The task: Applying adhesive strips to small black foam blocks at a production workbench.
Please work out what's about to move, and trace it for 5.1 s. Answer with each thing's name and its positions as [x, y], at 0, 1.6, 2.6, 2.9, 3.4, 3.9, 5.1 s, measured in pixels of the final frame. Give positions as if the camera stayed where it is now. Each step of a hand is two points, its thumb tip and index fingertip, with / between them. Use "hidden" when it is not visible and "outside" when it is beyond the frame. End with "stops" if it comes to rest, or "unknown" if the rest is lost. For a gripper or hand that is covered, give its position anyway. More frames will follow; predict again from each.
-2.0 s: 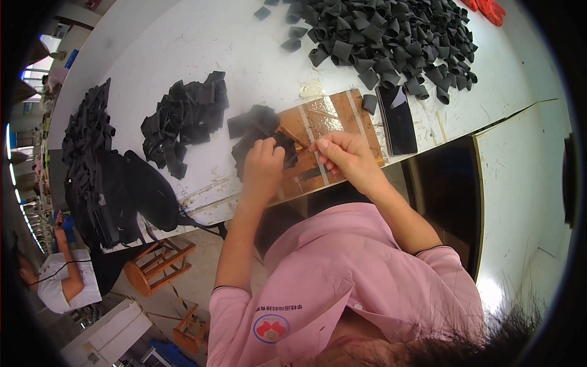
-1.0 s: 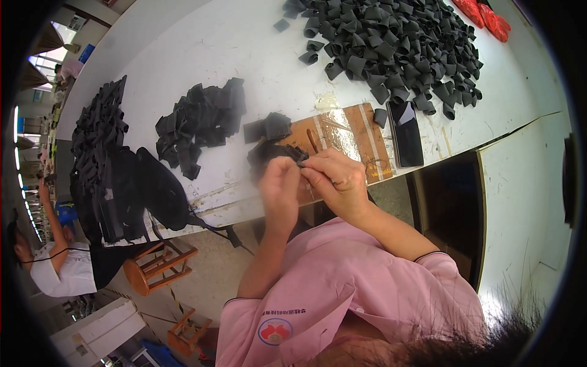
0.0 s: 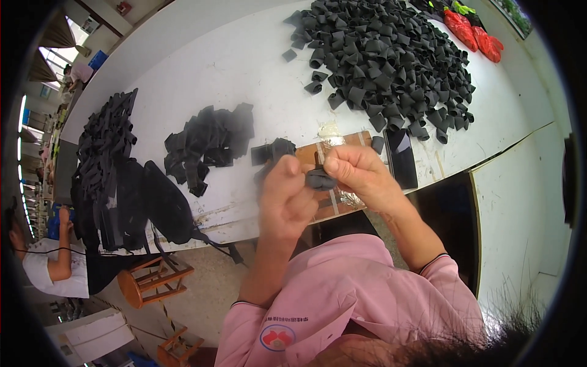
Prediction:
small black fabric sleeve: [319, 180] [299, 158] hidden hidden hidden hidden hidden
small black fabric sleeve: hidden hidden hidden [305, 181] [313, 189] [320, 186] [321, 160]
left hand: [296, 170]/[298, 166] [275, 159]/[279, 152] [305, 184]/[299, 178] [292, 182]/[289, 179] [308, 188]/[300, 185] [305, 185]/[307, 177] [310, 166]/[309, 148]
right hand: [328, 157]/[328, 178] [316, 166]/[320, 154] [339, 172]/[335, 180] [315, 198]/[318, 192] [323, 186]/[323, 180] [330, 169]/[332, 188] [323, 172]/[326, 149]

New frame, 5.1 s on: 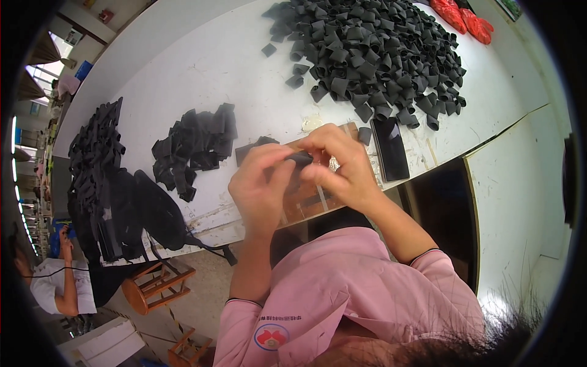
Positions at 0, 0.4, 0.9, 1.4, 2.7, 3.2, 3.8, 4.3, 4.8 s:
small black fabric sleeve: [299, 161] [278, 165] [282, 163] [281, 166] hidden hidden hidden hidden hidden
small black fabric sleeve: hidden hidden hidden hidden [297, 188] [286, 175] [295, 165] [294, 168] [280, 167]
left hand: [288, 168]/[285, 150] [264, 172]/[264, 164] [287, 169]/[282, 159] [285, 166]/[284, 167] [286, 186]/[280, 180] [258, 169]/[267, 156] [283, 163]/[283, 151] [286, 165]/[287, 151] [259, 175]/[261, 164]
right hand: [302, 173]/[304, 149] [294, 167]/[299, 158] [298, 167]/[301, 159] [301, 169]/[310, 163] [305, 181]/[308, 178] [289, 147]/[300, 165] [292, 143]/[298, 160] [297, 151]/[300, 151] [300, 170]/[305, 164]

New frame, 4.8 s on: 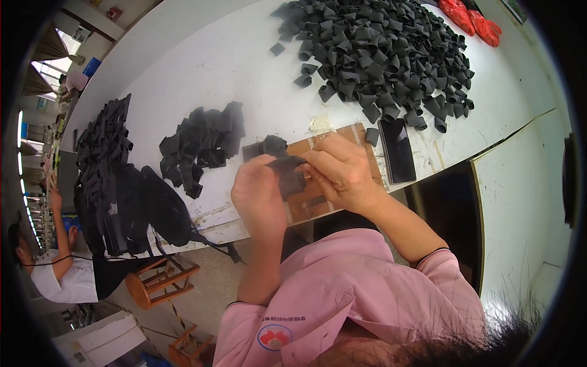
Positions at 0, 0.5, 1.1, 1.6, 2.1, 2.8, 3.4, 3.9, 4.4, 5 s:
small black fabric sleeve: [286, 164] [290, 150] hidden hidden hidden hidden hidden hidden hidden hidden
small black fabric sleeve: hidden hidden hidden hidden [291, 186] [297, 195] [304, 191] [303, 184] [300, 164] [299, 162]
left hand: [264, 171]/[267, 161] [285, 162]/[280, 158] [286, 187]/[282, 188] [282, 198]/[281, 196] [278, 191]/[282, 190] [291, 202]/[290, 202] [297, 192]/[287, 180] [283, 182]/[286, 172] [283, 159]/[277, 147] [293, 163]/[286, 144]
right hand: [306, 168]/[310, 162] [310, 149]/[316, 146] [313, 189]/[315, 199] [288, 198]/[291, 193] [303, 205]/[301, 198] [304, 198]/[304, 193] [313, 185]/[313, 183] [309, 169]/[310, 188] [300, 144]/[306, 162] [298, 146]/[304, 163]

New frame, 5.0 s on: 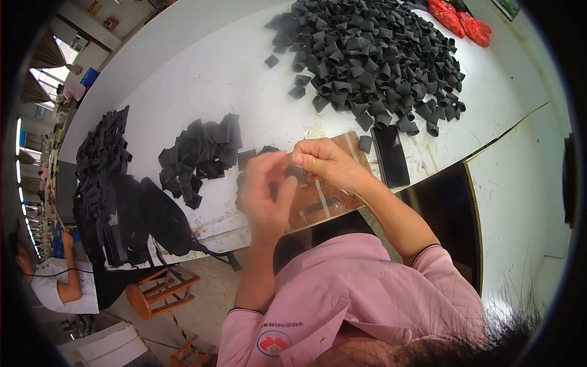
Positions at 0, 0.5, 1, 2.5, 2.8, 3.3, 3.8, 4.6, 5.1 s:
small black fabric sleeve: [295, 172] [281, 172] [281, 174] hidden hidden hidden hidden hidden hidden
small black fabric sleeve: hidden hidden hidden [289, 195] [294, 202] [305, 194] [301, 201] [296, 175] [296, 171]
left hand: [290, 173]/[282, 156] [259, 176]/[262, 169] [260, 181]/[262, 177] [285, 207]/[284, 202] [285, 213]/[287, 199] [298, 201]/[298, 200] [294, 202]/[290, 198] [271, 171]/[280, 163] [290, 175]/[287, 162]
right hand: [294, 157]/[300, 173] [297, 176]/[303, 167] [298, 176]/[303, 169] [302, 205]/[301, 201] [295, 212]/[295, 202] [310, 207]/[319, 205] [310, 200]/[307, 196] [293, 155]/[305, 170] [294, 188]/[300, 156]

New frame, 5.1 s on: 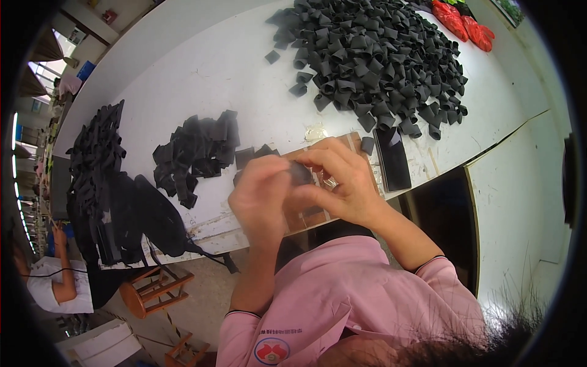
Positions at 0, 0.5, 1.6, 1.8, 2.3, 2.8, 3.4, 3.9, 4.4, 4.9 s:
small black fabric sleeve: [300, 174] [289, 182] hidden hidden hidden hidden hidden hidden hidden hidden
small black fabric sleeve: hidden hidden [273, 189] [293, 200] [301, 200] [302, 193] [296, 187] [305, 174] [289, 180] hidden
left hand: [293, 179]/[291, 164] [266, 186]/[268, 184] [249, 185]/[251, 181] [269, 197]/[275, 190] [291, 202]/[291, 202] [297, 198]/[292, 195] [281, 187]/[285, 176] [297, 176]/[300, 162] [269, 186]/[270, 176] [291, 166]/[290, 158]
right hand: [298, 192]/[305, 159] [304, 177]/[308, 173] [297, 214]/[301, 207] [291, 213]/[297, 207] [307, 210]/[310, 198] [311, 198]/[311, 195] [301, 157]/[308, 177] [308, 189]/[313, 161] [303, 182]/[306, 173] [342, 148]/[333, 157]

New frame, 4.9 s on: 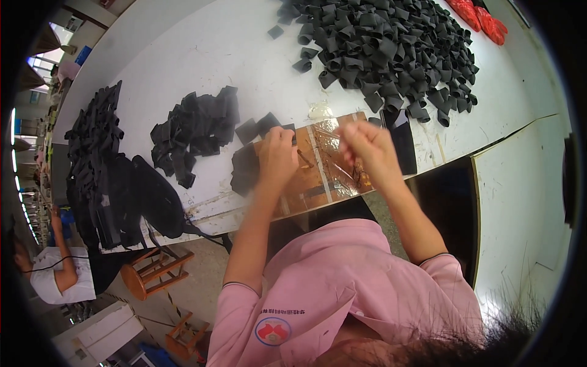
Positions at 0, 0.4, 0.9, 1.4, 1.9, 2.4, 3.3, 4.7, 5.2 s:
small black fabric sleeve: [290, 134] [290, 159] [304, 173] [304, 181] [303, 157] [287, 159] hidden hidden hidden
small black fabric sleeve: [268, 123] [268, 123] [268, 123] [268, 123] [268, 123] [268, 123] [267, 120] [292, 179] [303, 151]
left hand: [292, 145]/[291, 137] [283, 154]/[282, 154] [298, 178]/[289, 173] [288, 175]/[285, 167] [280, 151]/[267, 122] [262, 162]/[265, 154] [270, 128]/[266, 126] [267, 168]/[273, 162] [292, 155]/[293, 142]
right hand: [346, 128]/[336, 137] [309, 187]/[314, 180] [314, 176]/[316, 170] [313, 160]/[313, 181] [312, 138]/[315, 134] [315, 162]/[311, 151] [329, 167]/[327, 173] [297, 143]/[307, 167] [305, 169]/[310, 139]

